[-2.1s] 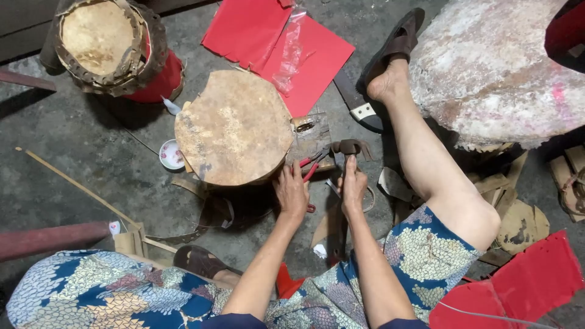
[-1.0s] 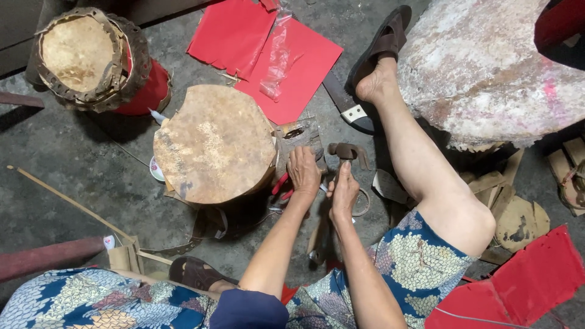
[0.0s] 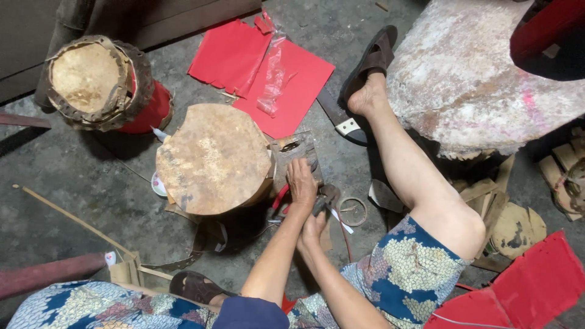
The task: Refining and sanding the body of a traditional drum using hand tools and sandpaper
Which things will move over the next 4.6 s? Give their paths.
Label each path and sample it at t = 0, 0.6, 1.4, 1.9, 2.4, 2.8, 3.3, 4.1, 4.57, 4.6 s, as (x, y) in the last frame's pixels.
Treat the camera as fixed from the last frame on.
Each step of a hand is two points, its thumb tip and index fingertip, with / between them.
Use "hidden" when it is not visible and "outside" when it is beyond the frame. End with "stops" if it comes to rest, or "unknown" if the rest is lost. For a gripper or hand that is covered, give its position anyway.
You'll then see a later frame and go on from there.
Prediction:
claw hammer: (319, 207) (320, 203) (338, 202) (332, 185) stops
red-handled pliers: (282, 194) (285, 195) (307, 182) (305, 188) stops
right hand: (303, 199)/(316, 198) (296, 207)/(299, 207) (326, 197)/(338, 195) (322, 184)/(330, 182) (329, 184)/(336, 182) (326, 185)/(331, 185) (327, 184)/(334, 185) (325, 188)/(332, 181) (327, 184)/(336, 174) (327, 184)/(336, 173)

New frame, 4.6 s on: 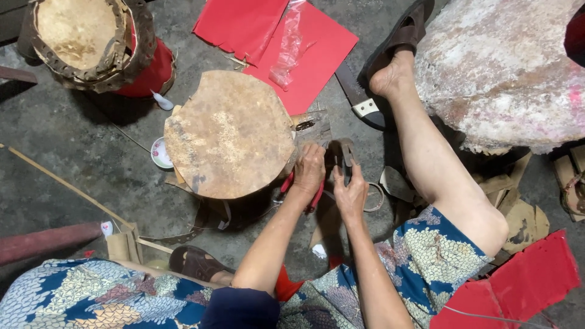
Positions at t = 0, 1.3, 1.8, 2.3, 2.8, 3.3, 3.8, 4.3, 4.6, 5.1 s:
red-handled pliers: (312, 172) (315, 172) (318, 167) (318, 167) (321, 166) (324, 171) (318, 153) (324, 158) (325, 158) (331, 158)
left hand: (322, 155)/(323, 158) (317, 154)/(318, 156) (307, 175)/(308, 167) (300, 169)/(306, 164) (313, 164)/(319, 163) (318, 162)/(318, 167) (303, 159)/(309, 151) (312, 155)/(316, 149) (317, 148)/(318, 149) (315, 149)/(318, 147)
right hand: (337, 169)/(347, 159) (339, 170)/(344, 172) (336, 169)/(344, 166) (337, 167)/(344, 165) (341, 163)/(345, 165) (342, 163)/(344, 166) (344, 163)/(344, 167) (332, 167)/(338, 167) (340, 164)/(342, 168) (340, 165)/(344, 167)

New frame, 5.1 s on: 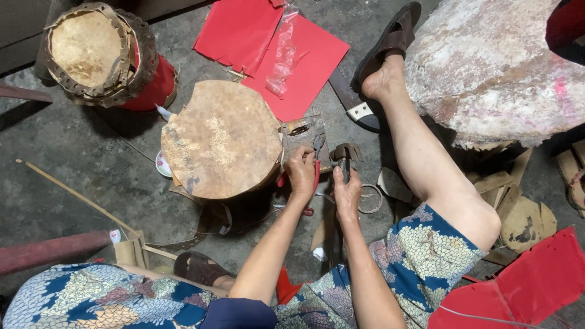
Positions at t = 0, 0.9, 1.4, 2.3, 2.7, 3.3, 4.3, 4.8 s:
right hand: (338, 169)/(342, 171) (338, 170)/(343, 170) (334, 171)/(339, 170) (329, 165)/(335, 163) (336, 167)/(340, 167) (328, 167)/(336, 160) (332, 166)/(341, 157) (342, 164)/(346, 162)

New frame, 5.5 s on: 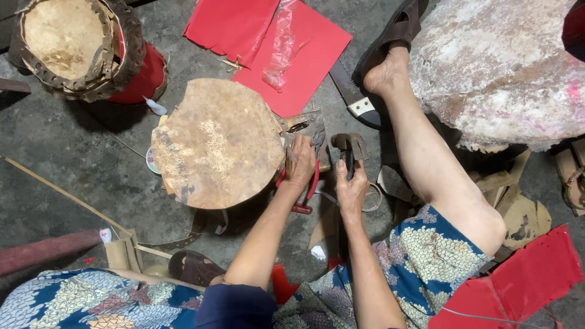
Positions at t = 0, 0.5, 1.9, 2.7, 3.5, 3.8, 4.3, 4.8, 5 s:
red-handled pliers: (314, 164) (314, 164) (314, 164) (314, 164) (314, 164) (322, 150) (316, 146) stops
left hand: (314, 146)/(313, 145) (313, 149)/(312, 148) (312, 150)/(313, 147) (318, 149)/(316, 135) (306, 159)/(309, 156) (308, 148)/(310, 148) (312, 150)/(312, 153) (306, 162)/(310, 150) (301, 155)/(301, 142)
right hand: (343, 163)/(345, 167) (331, 163)/(336, 162) (343, 163)/(348, 164) (350, 160)/(348, 162) (358, 157)/(352, 165) (355, 157)/(350, 165) (351, 157)/(348, 161) stops

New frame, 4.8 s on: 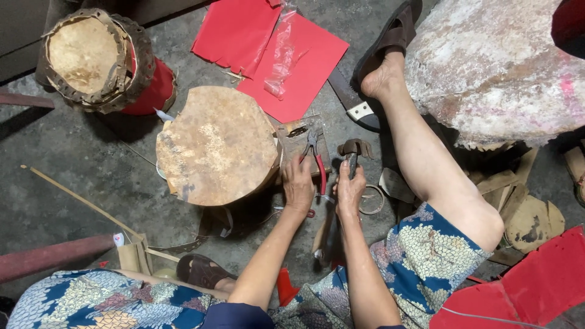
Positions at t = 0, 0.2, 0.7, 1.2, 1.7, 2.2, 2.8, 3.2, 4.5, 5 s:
claw hammer: (351, 167) (351, 168) (349, 168) (346, 170) (345, 171) (346, 170) (346, 170) (350, 169) (366, 164) (368, 154)
red-handled pliers: (311, 154) (311, 154) (315, 149) (313, 146) (301, 158) (315, 147) (309, 169) stops
left hand: (306, 168)/(309, 156) (301, 162)/(300, 149) (314, 152)/(312, 150) (312, 145)/(315, 147) (317, 140)/(320, 142) (314, 146)/(317, 149) (310, 158)/(314, 155) (267, 213)/(268, 211) outside (192, 321)/(175, 313)
right hand: (347, 163)/(345, 168) (348, 163)/(346, 169) (347, 162)/(344, 170) (344, 164)/(342, 172) (342, 164)/(341, 173) (343, 165)/(342, 173) (341, 166)/(349, 168) (340, 175)/(351, 169) (350, 161)/(361, 151) (363, 157)/(368, 151)

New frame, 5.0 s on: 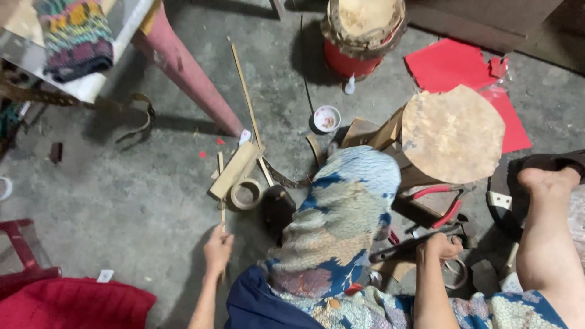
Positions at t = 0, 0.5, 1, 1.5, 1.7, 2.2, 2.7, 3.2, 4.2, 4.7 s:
claw hammer: (425, 240) (429, 252) (432, 258) (429, 261) (415, 263) (424, 246) stops
wooden drum with round hide top: (452, 135) (452, 135) (452, 135) (452, 135) (452, 135) (452, 135) (440, 154) (458, 156) (466, 161) (450, 164)
gray sandpaper piece: (485, 277) (485, 277) (485, 277) (485, 277) (485, 277) (485, 277) (485, 277) (485, 277) outside (460, 194)
short flat bamboo piece: (233, 171) (246, 168) (239, 173) stops
multicolored knitted glove: (76, 38) (76, 38) outside outside outside hidden hidden hidden hidden hidden
left hand: (230, 239)/(224, 222) (235, 191)/(237, 183) (119, 14)/(114, 13) outside outside (426, 144)/(431, 110) (399, 121)/(396, 103) (413, 121)/(411, 105) (465, 173)/(480, 135) (447, 180)/(453, 144)
right hand: (446, 239)/(454, 237) (449, 248)/(455, 248) outside/(580, 166) outside/(578, 164) (570, 188)/(555, 185) (519, 252)/(535, 252) (458, 175)/(478, 167) (472, 180)/(495, 171) outside (441, 205)/(443, 195)

